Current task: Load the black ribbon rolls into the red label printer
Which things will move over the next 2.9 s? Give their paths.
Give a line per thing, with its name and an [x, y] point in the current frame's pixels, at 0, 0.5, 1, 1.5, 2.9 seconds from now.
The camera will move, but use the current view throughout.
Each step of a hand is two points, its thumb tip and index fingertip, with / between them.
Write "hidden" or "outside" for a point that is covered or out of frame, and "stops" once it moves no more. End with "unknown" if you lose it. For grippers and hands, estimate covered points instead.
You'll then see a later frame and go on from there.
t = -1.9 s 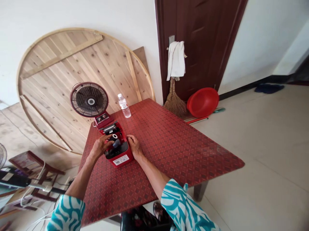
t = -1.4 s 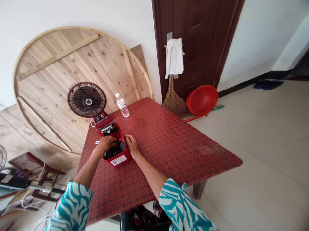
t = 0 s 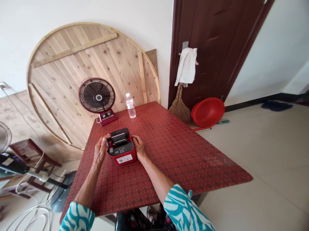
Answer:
left hand: [105, 138]/[111, 137] [104, 134]/[103, 126] [106, 139]/[109, 136] [110, 150]/[112, 147] [109, 151]/[113, 146]
right hand: [134, 138]/[130, 137] [133, 135]/[128, 134] [130, 138]/[123, 137] [136, 134]/[131, 133] [137, 139]/[133, 135]

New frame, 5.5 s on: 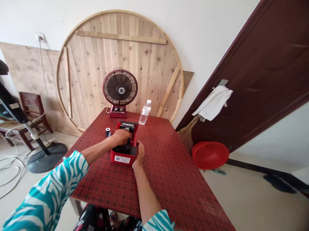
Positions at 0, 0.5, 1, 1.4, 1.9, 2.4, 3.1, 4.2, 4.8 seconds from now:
black ribbon roll with white core: [126, 141] [99, 132] [100, 140] stops
black ribbon roll with white core: [108, 132] [108, 132] [108, 132] [109, 132] [123, 134] [124, 141] stops
left hand: [125, 141]/[130, 140] [101, 132]/[101, 128] [103, 132]/[104, 128] [110, 134]/[110, 132] [122, 138]/[124, 133] [124, 143]/[127, 141] [127, 146]/[127, 148] [121, 152]/[120, 143] [108, 141]/[110, 137]

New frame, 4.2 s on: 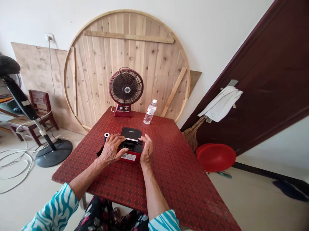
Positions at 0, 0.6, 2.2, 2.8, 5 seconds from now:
black ribbon roll with white core: [131, 138] [131, 138] [131, 138] [131, 137] [113, 130]
left hand: [127, 149]/[126, 140] [115, 138]/[116, 135] [121, 143]/[121, 137] [127, 135]/[132, 136] [104, 137]/[106, 131]
right hand: [148, 142]/[140, 139] [149, 143]/[147, 138] [146, 143]/[143, 139] stops

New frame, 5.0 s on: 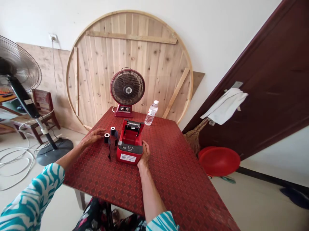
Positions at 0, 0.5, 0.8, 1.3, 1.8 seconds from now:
black ribbon roll with white core: [107, 138] [122, 137] [130, 136] [129, 140] [130, 141]

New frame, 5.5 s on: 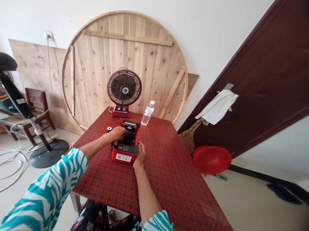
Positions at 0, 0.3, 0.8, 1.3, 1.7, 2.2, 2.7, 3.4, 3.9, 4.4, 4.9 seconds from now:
black ribbon roll with white core: [127, 138] [127, 139] [129, 136] [105, 137] stops
black ribbon roll with white core: [110, 130] [110, 130] [110, 130] [110, 130] [110, 130] [107, 128] [128, 137] stops
left hand: [126, 138]/[130, 139] [125, 142]/[128, 143] [127, 139]/[133, 134] [106, 137]/[106, 132] [104, 128]/[105, 125] [110, 130]/[110, 127] [126, 140]/[129, 137] [128, 131]/[126, 132] [119, 118]/[122, 119] [117, 136]/[120, 139] [116, 139]/[120, 141]

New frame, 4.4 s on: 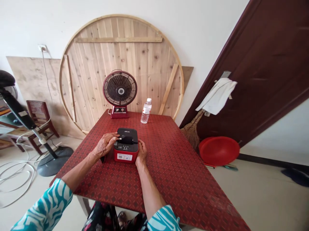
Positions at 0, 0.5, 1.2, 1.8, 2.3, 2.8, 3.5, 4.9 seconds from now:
left hand: [115, 137]/[120, 140] [115, 140]/[119, 142] [116, 142]/[115, 137] [116, 144]/[117, 140] [117, 144]/[116, 138] [120, 134]/[121, 135] [122, 140]/[127, 140] [127, 139]/[130, 136]

